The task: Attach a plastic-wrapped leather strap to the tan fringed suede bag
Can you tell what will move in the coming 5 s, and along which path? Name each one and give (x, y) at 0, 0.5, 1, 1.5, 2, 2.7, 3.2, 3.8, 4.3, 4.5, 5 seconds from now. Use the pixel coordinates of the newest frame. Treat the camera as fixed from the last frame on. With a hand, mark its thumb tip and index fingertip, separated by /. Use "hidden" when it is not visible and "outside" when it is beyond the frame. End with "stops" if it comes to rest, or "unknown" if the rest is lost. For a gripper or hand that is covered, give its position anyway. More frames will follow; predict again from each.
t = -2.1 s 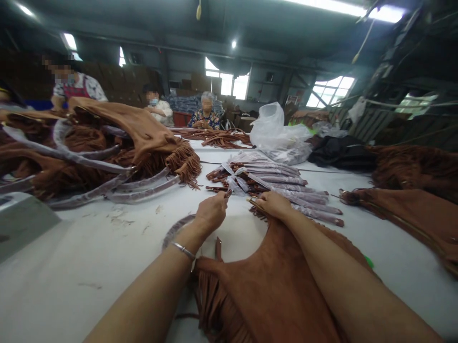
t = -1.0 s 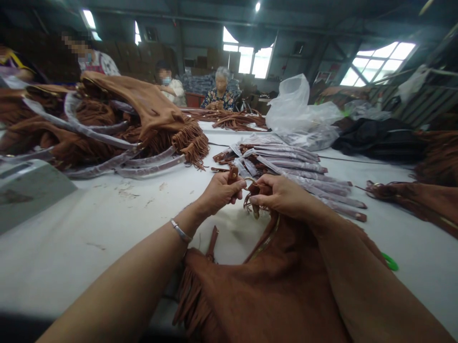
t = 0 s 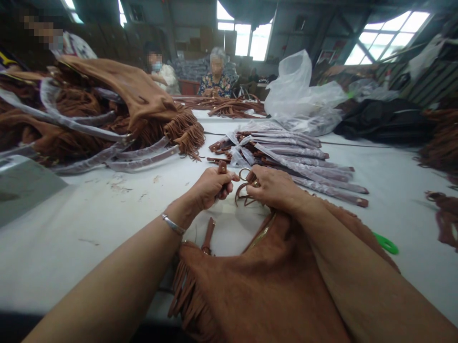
plastic-wrapped leather strap: (223, 169) (224, 170) (184, 202) (220, 168) (229, 170) (226, 175) (230, 170) (232, 173) (229, 174) stops
left hand: (236, 176)/(237, 179) (240, 177)/(238, 180) (241, 170)/(238, 176) (236, 171)/(233, 177) (241, 176)/(233, 183) (237, 185)/(233, 182) (235, 172)/(232, 172) (236, 182)/(237, 170) (232, 176)/(232, 182) (231, 175)/(232, 180) (229, 178)/(233, 181)
right hand: (249, 186)/(249, 179) (249, 187)/(250, 180) (247, 184)/(251, 170) (245, 185)/(242, 169) (243, 190)/(237, 171) (243, 191)/(236, 176) (247, 186)/(240, 171) (246, 184)/(240, 171) (245, 187)/(238, 174) (244, 190)/(236, 176) (243, 192)/(233, 181)

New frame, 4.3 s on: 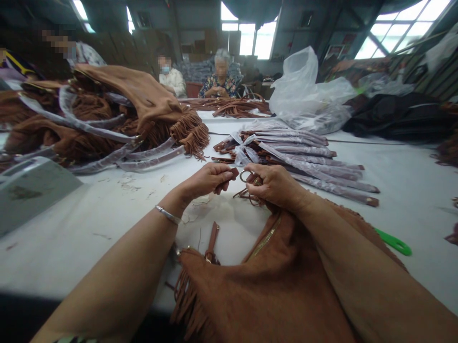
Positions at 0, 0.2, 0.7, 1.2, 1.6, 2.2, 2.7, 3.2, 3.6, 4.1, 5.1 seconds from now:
tan fringed suede bag: (279, 281) (282, 283) (280, 284) (277, 285) (278, 284) (282, 281) (279, 287) (277, 290) (278, 284) (284, 233) (294, 281)
plastic-wrapped leather strap: (233, 172) (232, 172) (232, 175) (229, 179) (232, 181) (237, 183) (230, 185) (228, 186) (242, 177) (154, 184) (250, 173)
left hand: (236, 175)/(236, 180) (235, 173)/(236, 178) (233, 176)/(237, 180) (231, 181)/(233, 185) (235, 182)/(235, 188) (248, 171)/(245, 179) (228, 187)/(230, 190) (227, 190)/(229, 194) (241, 181)/(239, 188) (237, 181)/(235, 185) (253, 177)/(245, 186)
right hand: (249, 185)/(242, 172) (248, 188)/(240, 174) (246, 190)/(237, 179) (242, 193)/(234, 184) (244, 189)/(237, 180) (249, 172)/(248, 159) (239, 186)/(241, 193) (237, 187)/(237, 191) (248, 171)/(249, 180) (241, 198)/(243, 205) (255, 161)/(256, 175)

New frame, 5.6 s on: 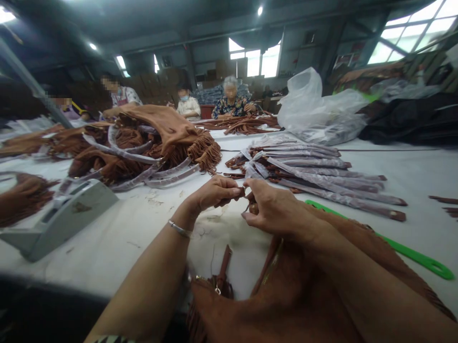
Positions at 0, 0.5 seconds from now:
tan fringed suede bag: (297, 300) (289, 306)
plastic-wrapped leather strap: (240, 191) (237, 201)
right hand: (249, 210)/(245, 186) (245, 209)/(250, 205)

